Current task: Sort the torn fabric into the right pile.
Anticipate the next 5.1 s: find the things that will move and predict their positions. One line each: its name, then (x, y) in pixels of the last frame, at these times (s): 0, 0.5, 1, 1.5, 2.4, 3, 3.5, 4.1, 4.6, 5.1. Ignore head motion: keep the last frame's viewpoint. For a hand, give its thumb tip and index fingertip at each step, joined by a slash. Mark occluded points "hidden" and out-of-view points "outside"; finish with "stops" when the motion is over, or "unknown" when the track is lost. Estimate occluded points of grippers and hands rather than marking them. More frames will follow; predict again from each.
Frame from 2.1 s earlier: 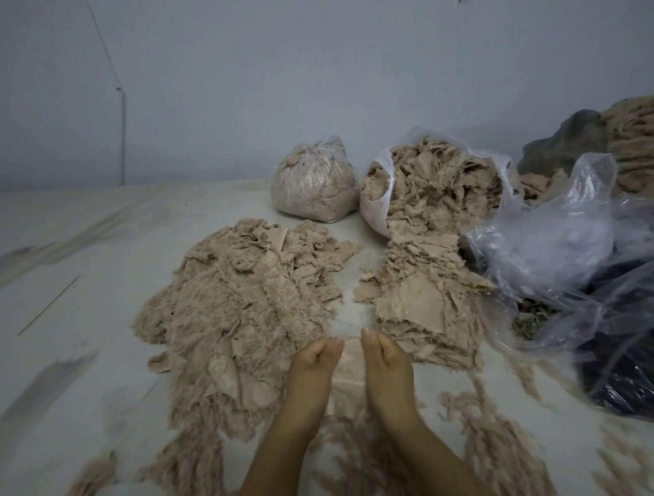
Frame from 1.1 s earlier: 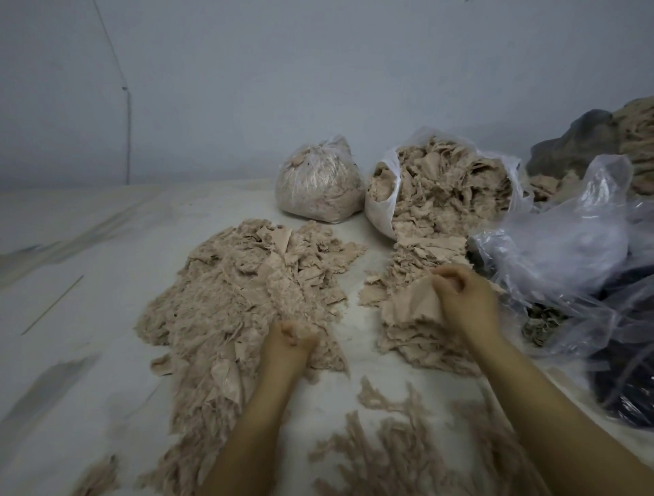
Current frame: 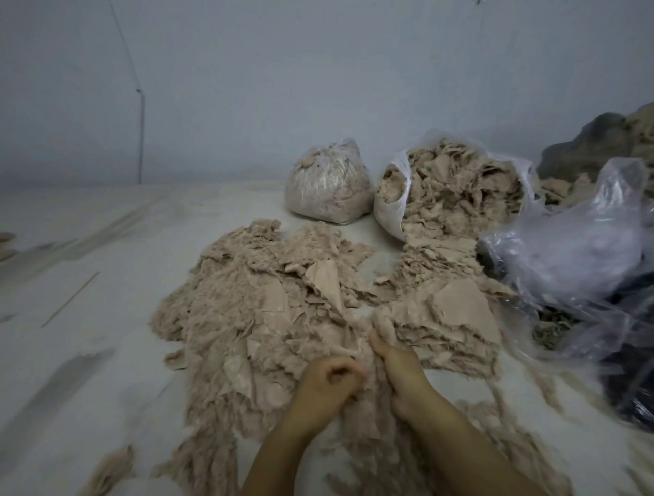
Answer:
beige fabric scrap with a rounded edge: hidden hidden hidden hidden hidden hidden (340, 379) (358, 383) (368, 359) (375, 394)
left hand: (359, 371)/(369, 380) (336, 339)/(338, 336) (297, 327)/(282, 335) (331, 336)/(337, 346) (351, 361)/(349, 359) (345, 339)/(352, 344) (317, 328)/(320, 345) (324, 323)/(333, 337) (349, 311)/(344, 309) (363, 331)/(370, 341)
right hand: (365, 333)/(353, 340) (360, 338)/(366, 348) (366, 335)/(359, 334) (350, 346)/(364, 349) (382, 345)/(370, 354) (359, 345)/(349, 356) (349, 340)/(345, 366) (372, 347)/(379, 354) (392, 324)/(388, 324) (359, 351)/(370, 367)

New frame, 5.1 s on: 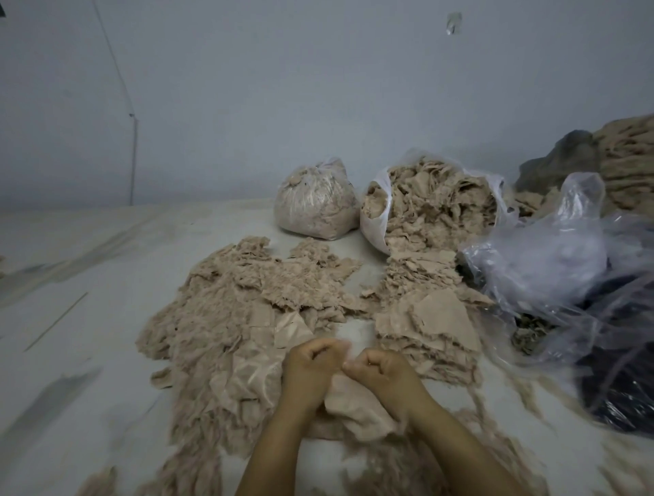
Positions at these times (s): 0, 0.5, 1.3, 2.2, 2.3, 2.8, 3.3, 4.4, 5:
beige fabric scrap with a rounded edge: (357, 404) (354, 388) (357, 357) (423, 302) (423, 302) (423, 302) (423, 302) (423, 302) hidden
triangular beige fabric scrap: hidden hidden hidden (332, 429) (329, 428) (327, 408) (344, 391) (342, 382) (390, 302)
left hand: (345, 342)/(351, 353) (344, 356)/(347, 364) (327, 336)/(326, 367) (327, 404)/(335, 397) (299, 401)/(326, 397) (300, 388)/(288, 408) (338, 387)/(338, 391) (330, 334)/(343, 351) (370, 345)/(358, 334)
right hand: (341, 363)/(351, 377) (360, 348)/(377, 370) (389, 337)/(385, 332) (344, 423)/(353, 426) (365, 398)/(375, 412) (343, 376)/(363, 399) (359, 346)/(360, 366) (343, 345)/(332, 362) (381, 278)/(376, 288)

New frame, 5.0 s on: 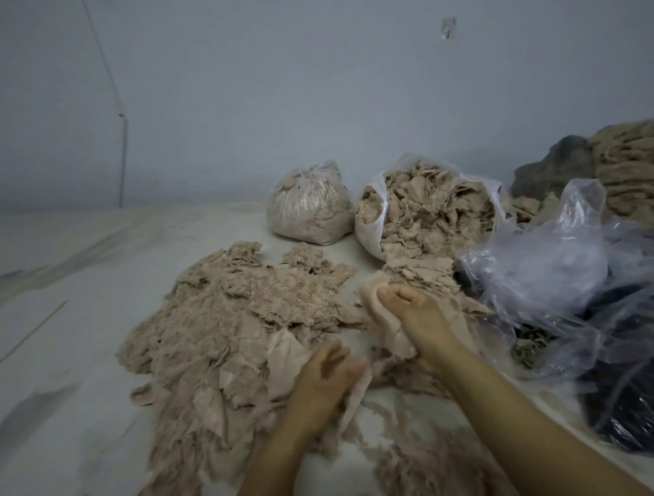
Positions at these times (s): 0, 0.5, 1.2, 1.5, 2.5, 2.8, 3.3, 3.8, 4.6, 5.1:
triangular beige fabric scrap: (386, 315) (408, 310) (414, 314) (414, 314) (414, 314) (414, 314) (414, 314) hidden hidden hidden
small shiny beige fabric scrap: hidden hidden (293, 359) (306, 375) (324, 403) (327, 392) (342, 359) (396, 310) (409, 306) (409, 306)
left hand: (365, 361)/(352, 349) (343, 364)/(356, 373) (291, 373)/(301, 347) (289, 362)/(303, 358) (319, 348)/(330, 359) (301, 340)/(306, 333) (334, 347)/(344, 362) (306, 342)/(301, 370) (301, 350)/(303, 366) (289, 335)/(299, 348)
right hand: (377, 289)/(371, 299) (419, 281)/(422, 283) (313, 339)/(316, 381) (303, 337)/(302, 351) (320, 370)/(316, 386) (326, 366)/(326, 388) (342, 325)/(338, 343) (397, 277)/(398, 291) (326, 363)/(335, 368) (299, 347)/(314, 331)

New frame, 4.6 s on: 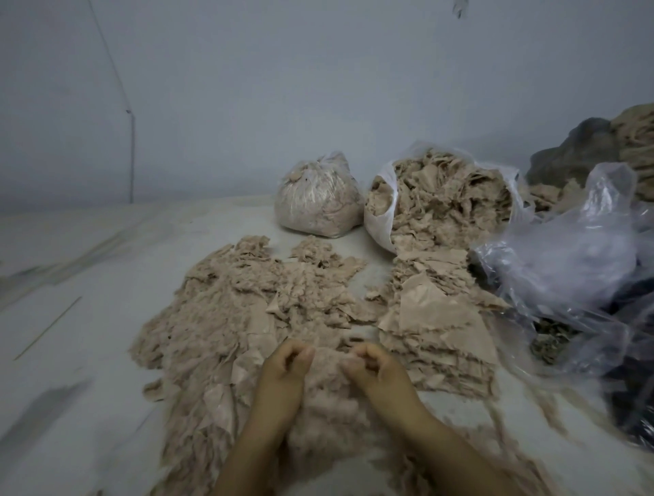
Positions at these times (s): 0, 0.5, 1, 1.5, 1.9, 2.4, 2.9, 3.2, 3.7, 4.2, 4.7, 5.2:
narrow beige fabric strip: hidden hidden hidden (355, 388) (369, 408) (353, 379) (386, 382) (372, 376) (380, 369) (402, 349) (371, 344) (442, 310)
left hand: (310, 346)/(313, 363) (298, 331)/(309, 344) (288, 325)/(312, 340) (315, 339)/(319, 356) (332, 338)/(338, 354) (309, 346)/(316, 361) (322, 343)/(325, 368) (372, 337)/(379, 352) (381, 340)/(394, 360) (310, 335)/(324, 349) (328, 335)/(344, 344) (322, 381)/(316, 370)
right hand: (337, 360)/(346, 365) (308, 344)/(323, 328) (300, 409)/(308, 373) (374, 361)/(390, 384) (366, 364)/(384, 386) (370, 353)/(381, 384) (405, 331)/(393, 330) (386, 326)/(370, 341) (372, 360)/(373, 357) (406, 322)/(399, 332) (407, 311)/(412, 341) (349, 381)/(362, 372)

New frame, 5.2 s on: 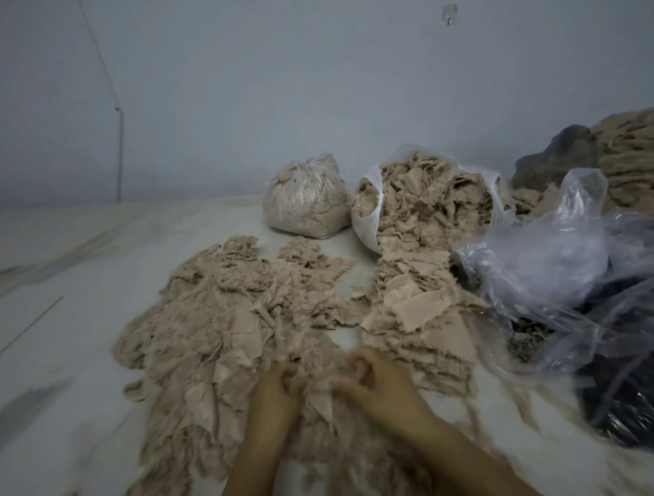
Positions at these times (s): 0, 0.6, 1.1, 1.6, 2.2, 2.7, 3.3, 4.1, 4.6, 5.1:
squarish frayed beige fabric scrap: hidden (341, 393) (347, 372) (339, 388) (332, 392) (345, 390) (340, 358) (404, 303) stops
large shiny beige fabric scrap: hidden hidden hidden hidden hidden hidden hidden hidden (312, 352) (330, 374)
left hand: (304, 379)/(299, 369) (323, 349)/(331, 365) (273, 341)/(281, 360) (310, 336)/(318, 357) (304, 330)/(307, 360) (347, 333)/(359, 357) (317, 328)/(326, 333) (286, 362)/(287, 372) (301, 352)/(307, 352) (310, 344)/(305, 366)
right hand: (329, 378)/(342, 369) (346, 363)/(337, 346) (363, 354)/(360, 344) (349, 373)/(352, 363) (344, 342)/(352, 372) (354, 324)/(337, 331) (360, 339)/(357, 351) (343, 386)/(333, 365) (326, 363)/(322, 355) (355, 323)/(339, 323)

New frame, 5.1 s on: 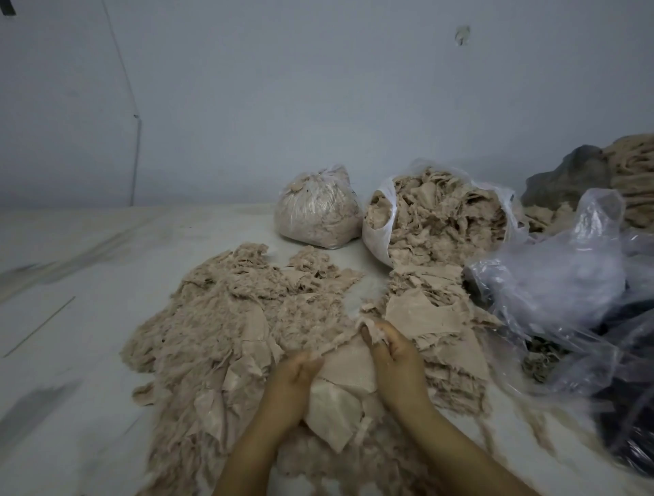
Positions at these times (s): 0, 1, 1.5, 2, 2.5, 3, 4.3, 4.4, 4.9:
large shiny beige fabric scrap: (342, 387) (324, 383) (324, 385) (348, 423) (346, 414) (353, 416) (344, 419) (343, 422) (341, 416)
left hand: (322, 355)/(317, 377) (315, 334)/(326, 342) (318, 328)/(319, 334) (354, 343)/(365, 350) (344, 346)/(357, 358) (353, 350)/(362, 367) (354, 373)/(363, 384) (357, 369)/(359, 387) (335, 355)/(337, 383)
right hand: (368, 335)/(353, 334) (376, 340)/(345, 378) (342, 393)/(350, 414) (353, 347)/(340, 362) (352, 360)/(364, 383) (358, 353)/(351, 378) (345, 366)/(347, 374) (337, 371)/(348, 366) (352, 360)/(364, 376)

